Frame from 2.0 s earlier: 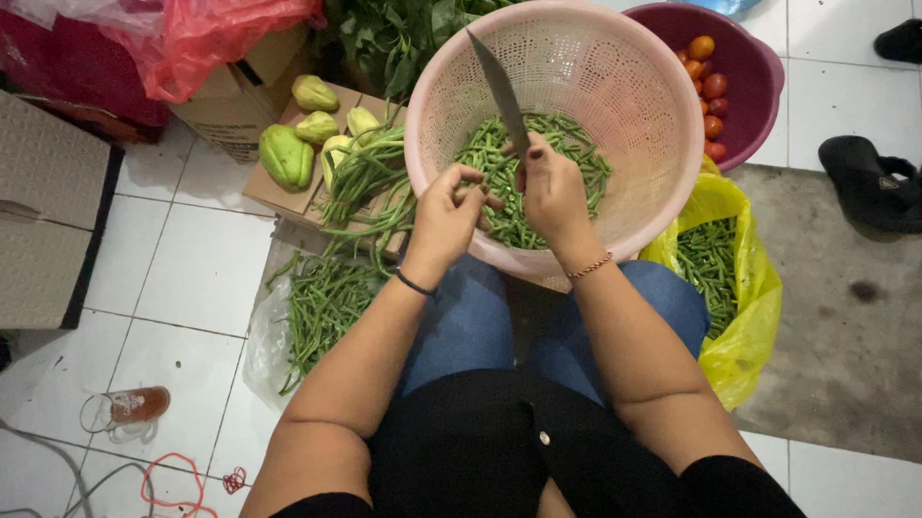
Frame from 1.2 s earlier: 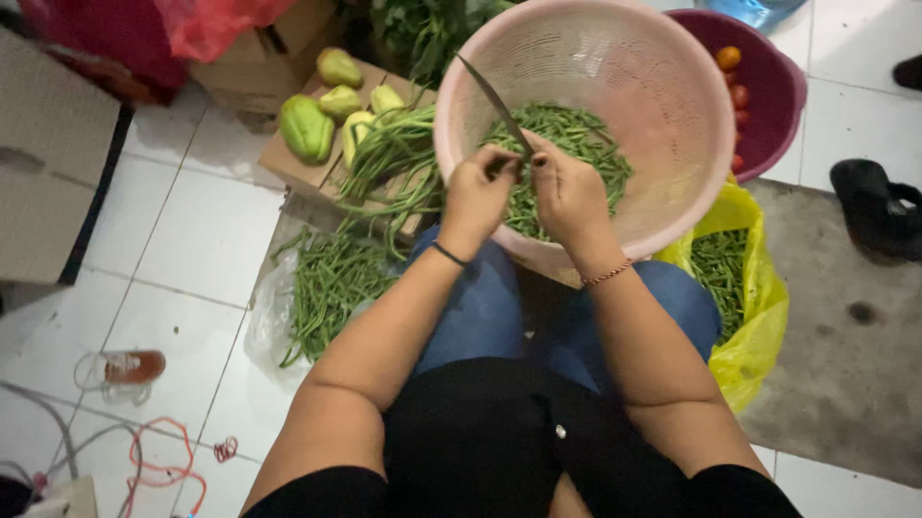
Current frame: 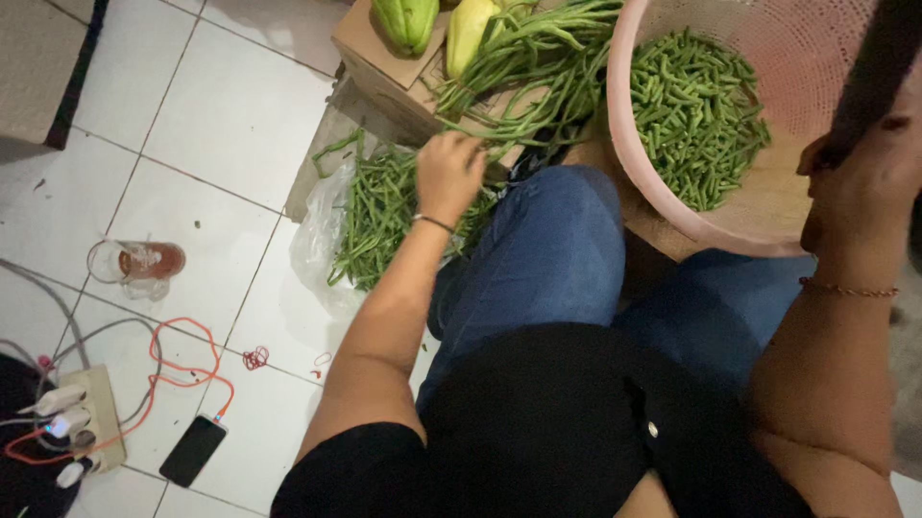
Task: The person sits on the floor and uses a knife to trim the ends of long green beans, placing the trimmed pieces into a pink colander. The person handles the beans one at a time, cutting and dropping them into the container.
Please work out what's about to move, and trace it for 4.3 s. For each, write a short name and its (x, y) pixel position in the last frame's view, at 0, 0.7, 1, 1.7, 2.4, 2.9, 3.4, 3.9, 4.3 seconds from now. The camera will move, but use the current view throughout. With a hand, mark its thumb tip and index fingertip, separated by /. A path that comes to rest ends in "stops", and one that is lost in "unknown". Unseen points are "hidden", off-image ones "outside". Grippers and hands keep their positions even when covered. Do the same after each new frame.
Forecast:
kitchen knife with wooden handle: (864, 94) (795, 111) (796, 127) (697, 135) (471, 158) (437, 164) (374, 177) (472, 61) (696, 91)
long dark green bean: hidden (492, 103) (428, 100) (165, 210) (460, 207) (446, 227) (438, 253) (440, 212) (587, 162)
left hand: (481, 156)/(478, 145) (502, 110)/(503, 105) (403, 116)/(405, 109) (231, 188)/(224, 173) (450, 229)/(458, 201) (444, 262)/(451, 233) (441, 275)/(438, 243) (434, 239)/(437, 214) (549, 178)/(555, 150)
right hand: (874, 117)/(822, 102) (826, 128)/(806, 96) (829, 134)/(793, 111) (728, 148)/(696, 136) (517, 174)/(478, 140) (468, 172)/(477, 158) (386, 179)/(417, 172) (516, 71)/(500, 93) (748, 101)/(668, 86)

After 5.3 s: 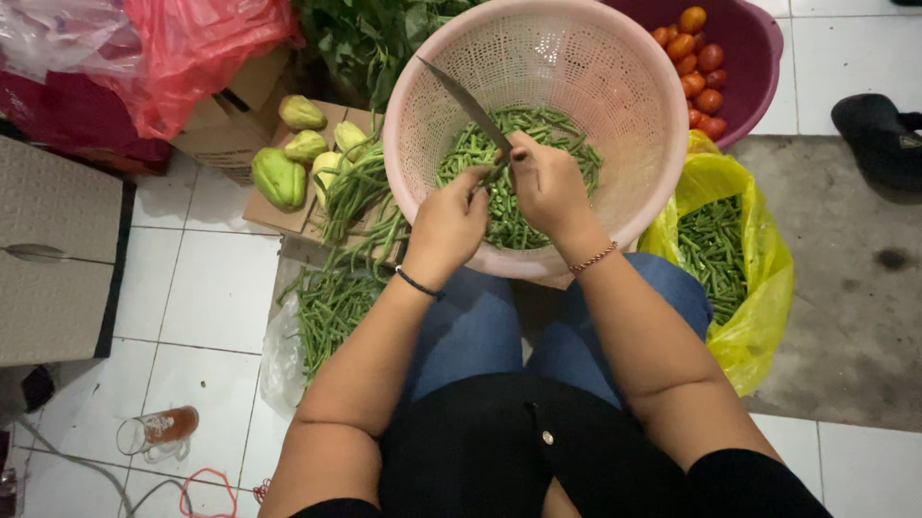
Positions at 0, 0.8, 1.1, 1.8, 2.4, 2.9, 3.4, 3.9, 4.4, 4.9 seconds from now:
kitchen knife with wooden handle: (493, 134) (526, 114) (522, 119) (498, 135) (494, 139) (515, 127) (518, 123) (500, 138) (525, 122) (523, 117)
right hand: (514, 145)/(506, 156) (545, 126)/(522, 138) (542, 131)/(518, 138) (520, 146)/(503, 149) (519, 146)/(499, 148) (534, 135)/(512, 128) (537, 133)/(529, 148) (520, 148)/(506, 149) (544, 132)/(520, 132) (542, 132)/(532, 150)

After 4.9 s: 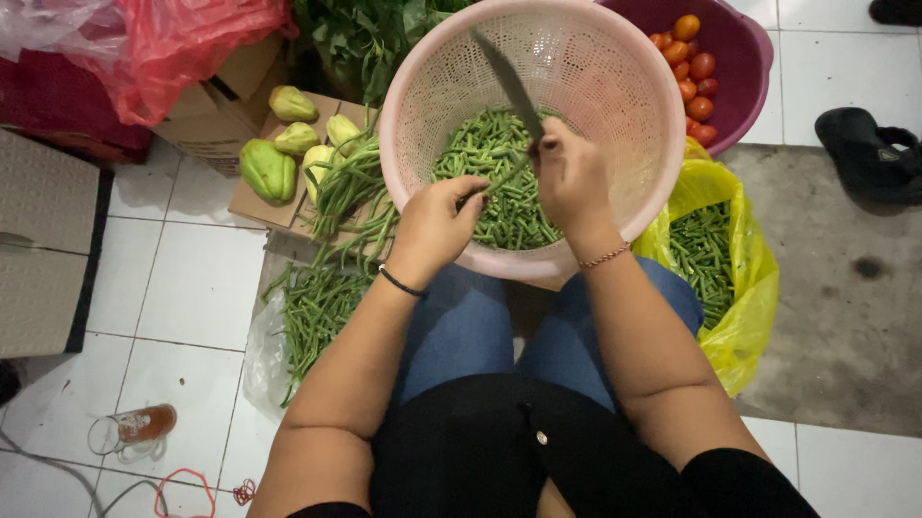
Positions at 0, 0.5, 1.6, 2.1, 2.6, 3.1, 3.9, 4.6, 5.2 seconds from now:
kitchen knife with wooden handle: (527, 115) (516, 132) (549, 115) (554, 106) (514, 138) (528, 131) (542, 167) (502, 229) (465, 164)
long dark green bean: (494, 187) (487, 174) (507, 189) (519, 210) (476, 172) (500, 205) (464, 217) (423, 246) (453, 257)
left hand: (482, 196)/(485, 179) (484, 192)/(485, 172) (499, 205)/(505, 185) (513, 220)/(521, 198) (477, 184)/(491, 168) (501, 203)/(513, 186) (486, 184)/(482, 162) (398, 189)/(432, 186) (450, 194)/(463, 182)
right hand: (547, 131)/(534, 149) (537, 141)/(514, 154) (570, 121)/(536, 156) (583, 111)/(544, 152) (535, 145)/(508, 126) (544, 145)/(525, 156) (583, 139)/(466, 171) (512, 237)/(447, 247) (491, 193)/(479, 135)

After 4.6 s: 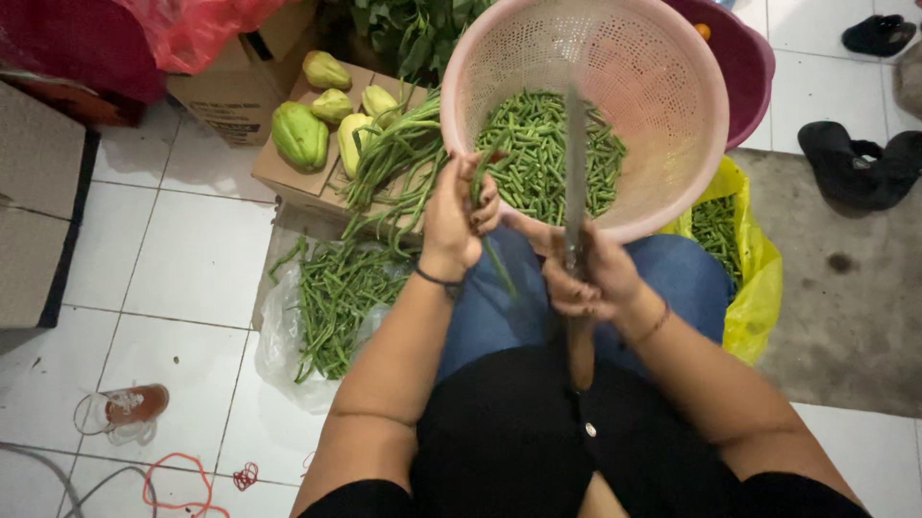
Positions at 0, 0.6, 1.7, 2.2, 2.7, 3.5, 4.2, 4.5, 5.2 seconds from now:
kitchen knife with wooden handle: (575, 209) (552, 140) (576, 100) (585, 104) (533, 167) (525, 164) (596, 139) (628, 149) (603, 157)
long dark green bean: (481, 223) (505, 237) (554, 184) (546, 193) (499, 238) (504, 230) (503, 208) (507, 181) (508, 175)
left hand: (461, 163)/(496, 162) (510, 173)/(523, 162) (546, 194)/(562, 183) (544, 201)/(557, 187) (516, 173)/(522, 169) (527, 178)/(535, 179) (519, 174)/(527, 164) (528, 172)/(529, 150) (533, 168)/(537, 162)
right hand: (591, 217)/(509, 225) (577, 170)/(570, 111) (599, 119)/(588, 136) (592, 113)/(591, 118) (553, 189)/(549, 139) (544, 183)/(550, 149) (634, 141)/(557, 133) (671, 126)/(550, 143) (634, 146)/(536, 166)

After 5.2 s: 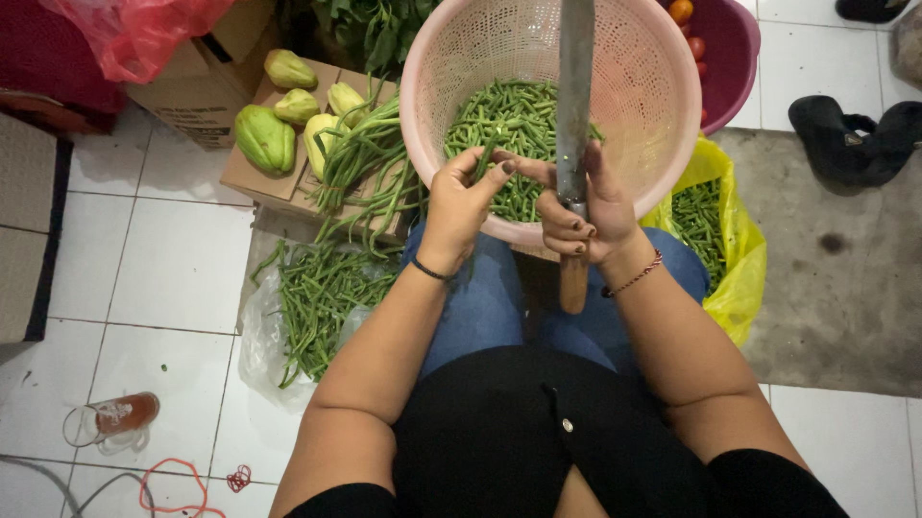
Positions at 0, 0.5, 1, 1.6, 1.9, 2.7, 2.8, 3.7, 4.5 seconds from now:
kitchen knife with wooden handle: (572, 151) (569, 159) (511, 173) (510, 156) (515, 149) (517, 156) stops
long dark green bean: (478, 173) (476, 188) (503, 198) (516, 187) (519, 176) (523, 183) (523, 182) (531, 181) (520, 181)
left hand: (503, 165)/(508, 158) (493, 159)/(501, 170) (516, 188)/(524, 182) (522, 183)/(527, 178) (514, 186)/(525, 171) (522, 183)/(533, 174) (525, 186)/(536, 171) (530, 194)/(538, 192) (521, 184)/(529, 184)
right hand: (602, 140)/(506, 162) (603, 140)/(501, 164) (535, 188)/(525, 134) (529, 172)/(540, 168) (544, 166)/(543, 120) (537, 174)/(548, 161) (539, 171)/(551, 160) (542, 170)/(550, 154) (542, 175)/(545, 134)

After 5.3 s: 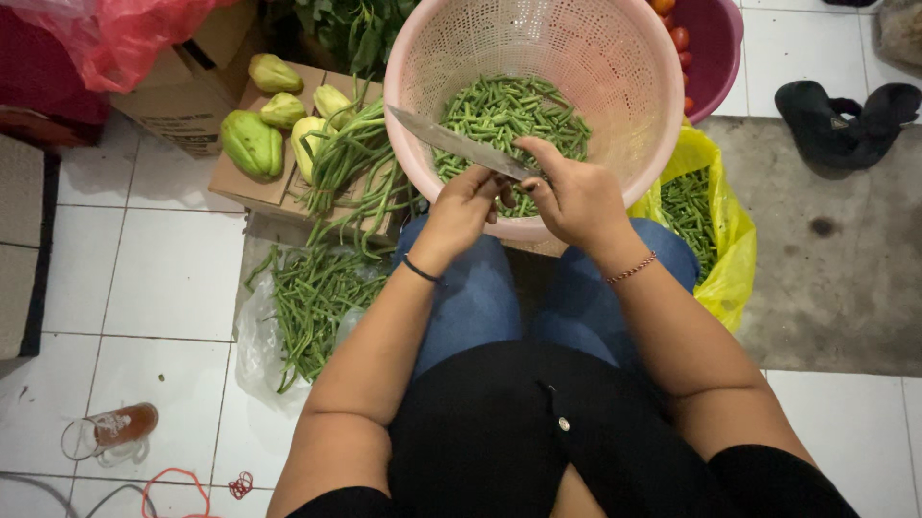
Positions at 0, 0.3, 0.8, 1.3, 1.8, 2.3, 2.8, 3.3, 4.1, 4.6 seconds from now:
kitchen knife with wooden handle: (498, 161) (500, 149) (476, 185) (420, 193) (497, 142) (572, 160) (398, 214) stops
long dark green bean: (504, 184) (514, 168) (522, 184) (533, 209) hidden hidden hidden hidden hidden hidden
long pale green bean: hidden hidden hidden hidden (380, 195) (394, 180) (328, 249) (378, 217) (466, 178) (506, 187)
left hand: (496, 185)/(513, 178) (505, 187)/(520, 169) (514, 183)/(524, 177) (522, 212)/(534, 206) (338, 233)/(322, 224) (374, 206)/(375, 202) (299, 306)/(304, 303) (281, 311)/(286, 297) (364, 216)/(374, 184) (366, 197)/(372, 189)
right hand: (523, 179)/(525, 142) (525, 157)/(537, 154) (542, 170)/(529, 126) (531, 173)/(531, 171) (586, 143)/(584, 155) (631, 180)/(648, 143) (442, 248)/(423, 189) (379, 262)/(379, 248) (491, 146)/(477, 158) (546, 124)/(525, 149)

